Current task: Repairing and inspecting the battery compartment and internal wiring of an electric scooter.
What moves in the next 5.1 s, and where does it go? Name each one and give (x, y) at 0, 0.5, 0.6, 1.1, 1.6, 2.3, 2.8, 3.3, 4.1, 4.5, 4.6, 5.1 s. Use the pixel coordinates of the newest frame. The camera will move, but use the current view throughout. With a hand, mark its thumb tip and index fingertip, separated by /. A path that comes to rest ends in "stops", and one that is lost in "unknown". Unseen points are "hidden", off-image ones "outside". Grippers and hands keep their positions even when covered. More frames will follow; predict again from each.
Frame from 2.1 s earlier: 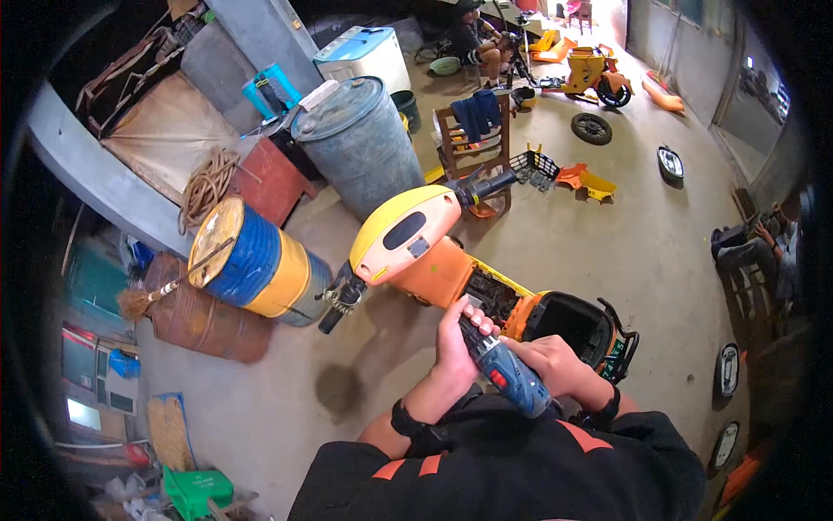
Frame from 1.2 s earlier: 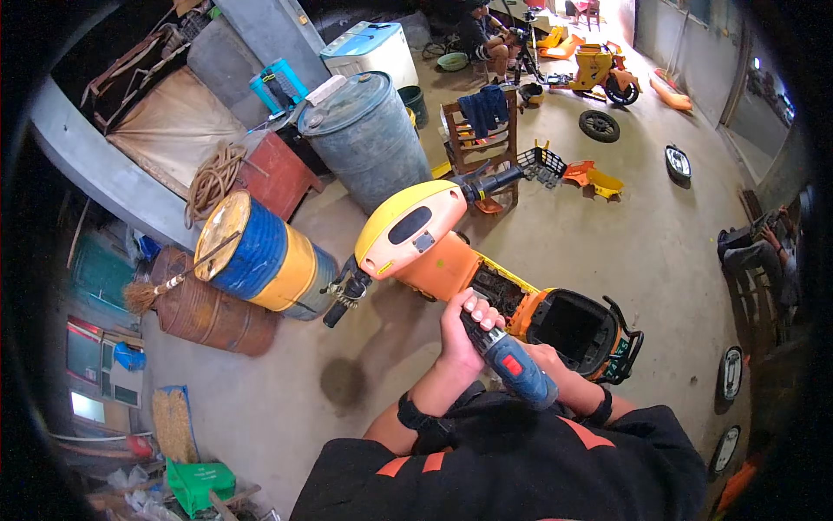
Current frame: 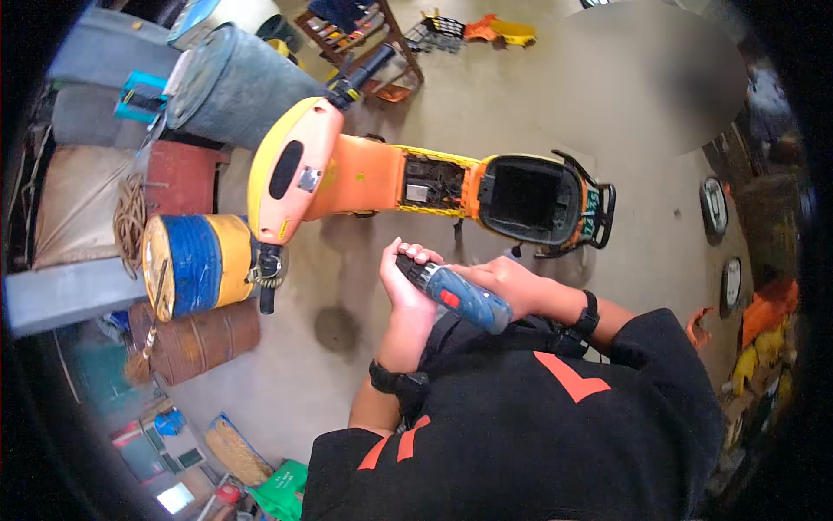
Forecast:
blue and black cordless drill: (458, 296) (548, 285) (562, 296) (554, 376) (525, 386) (484, 396) (459, 377) (429, 335) (438, 334) (439, 333) (441, 333) (445, 330)
yellow helmet with black lining: hidden hidden hidden hidden hidden (484, 384) (484, 384) (484, 384) (491, 319) stops
left hand: (396, 238)/(402, 252) (410, 270)/(417, 268) (391, 271)/(397, 264) (271, 259)/(249, 242) (281, 256)/(262, 235) (405, 347)/(408, 336) (454, 394)/(457, 385) (432, 344)/(429, 344) (441, 343)/(440, 341) (444, 343)/(441, 342) (445, 343)/(443, 342) (451, 339)/(448, 339)
right hand: (481, 318)/(450, 266) (548, 300)/(547, 274) (564, 310)/(567, 295) (548, 389)/(552, 388) (503, 433)/(510, 431) (472, 404)/(481, 399) (441, 391)/(458, 384) (456, 388)/(453, 386) (483, 338)/(486, 342) (498, 332)/(504, 335) (498, 323)/(501, 325) (499, 313)/(498, 320)

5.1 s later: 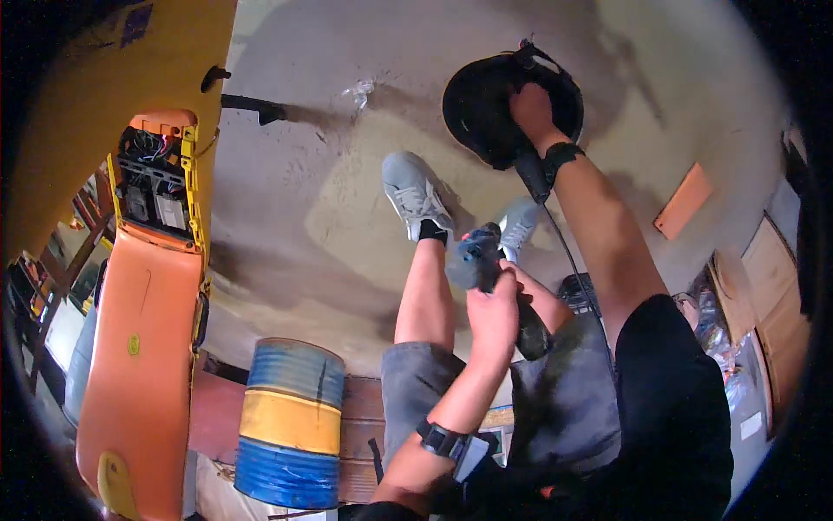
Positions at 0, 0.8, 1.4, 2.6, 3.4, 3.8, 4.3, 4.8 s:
blue and black cordless drill: (479, 263) (425, 303) (554, 274) (603, 344) hidden hidden hidden hidden
left hand: (510, 268)/(506, 266) (453, 301)/(443, 287) (558, 302)/(533, 284) (620, 383)/(600, 362) unknown
right hand: (505, 86)/(519, 94) (673, 215)/(659, 200) (504, 126)/(503, 117) (699, 258)/(695, 275) unknown

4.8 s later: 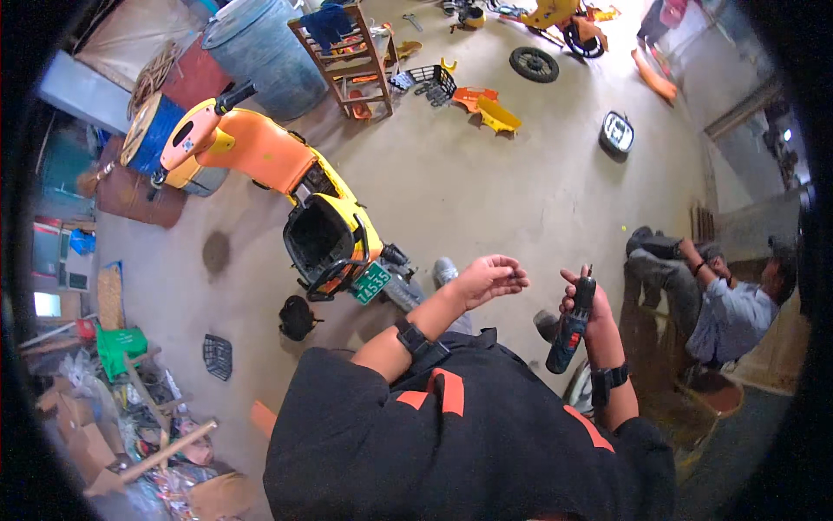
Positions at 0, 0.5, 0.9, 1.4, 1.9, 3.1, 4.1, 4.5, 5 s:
blue and black cordless drill: (571, 326) (557, 174) (471, 113) (403, 84) (362, 81) (345, 156) stops
left hand: (507, 263)/(514, 263) (549, 153)/(550, 186) (455, 81)/(475, 100) (394, 62)/(393, 75) (345, 97)/(351, 80) (344, 164)/(346, 161) (323, 169)/(325, 165) (322, 168)/(326, 171) (328, 171)/(322, 180)
right hand: (589, 265)/(562, 272) (542, 132)/(532, 136) (457, 79)/(449, 87) (377, 65)/(384, 84) (385, 72)/(354, 84) (344, 151)/(336, 160) (328, 161)/(324, 163) (323, 164)/(319, 166) (317, 173)/(315, 174)

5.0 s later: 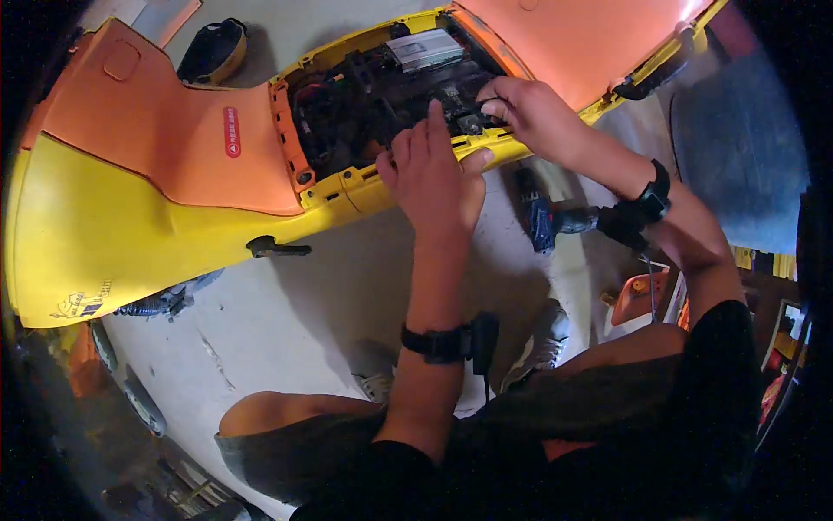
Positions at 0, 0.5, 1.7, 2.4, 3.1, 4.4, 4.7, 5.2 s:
left hand: (486, 155)/(448, 123) (481, 154)/(457, 122) (481, 159)/(459, 141) (481, 158)/(458, 140) (477, 145)/(447, 125) (500, 155)/(460, 127) (500, 155)/(455, 126) (495, 152)/(462, 129)
right hand: (486, 109)/(486, 103) (486, 114)/(486, 108) (487, 123)/(496, 103) (486, 126)/(494, 106) (478, 119)/(487, 98) (490, 109)/(495, 95) (491, 122)/(488, 113) (499, 133)/(493, 126)

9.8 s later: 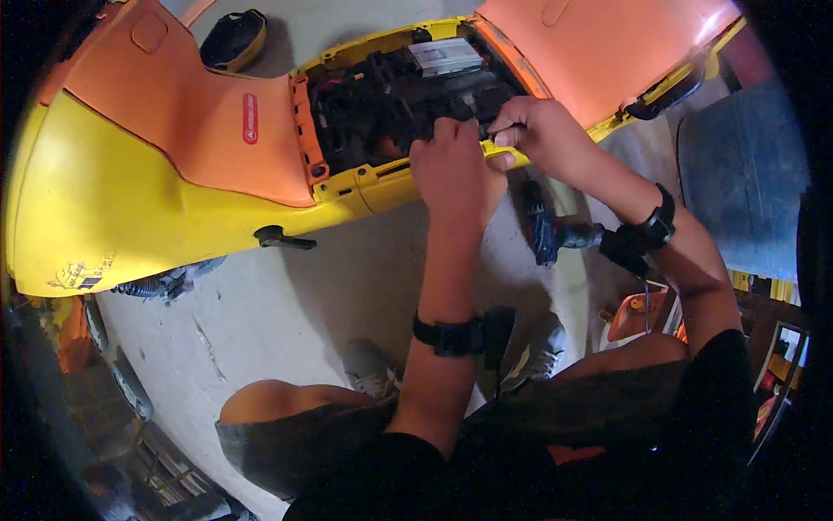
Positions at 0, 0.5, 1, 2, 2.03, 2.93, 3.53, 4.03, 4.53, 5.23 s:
left hand: (506, 162)/(472, 126) (495, 161)/(467, 126) (488, 162)/(461, 124) (492, 159)/(470, 121) (493, 159)/(471, 121) (484, 160)/(460, 124) (506, 161)/(457, 126) (504, 157)/(455, 134) (505, 162)/(470, 121) (494, 161)/(469, 128)
right hand: (505, 140)/(502, 131) (500, 143)/(505, 127) (526, 166)/(520, 154) (583, 141)/(563, 131) (587, 134)/(568, 124) (556, 148)/(557, 146) (560, 145)/(555, 149) (561, 144)/(555, 144) (559, 141)/(554, 142) (540, 188)/(523, 183)

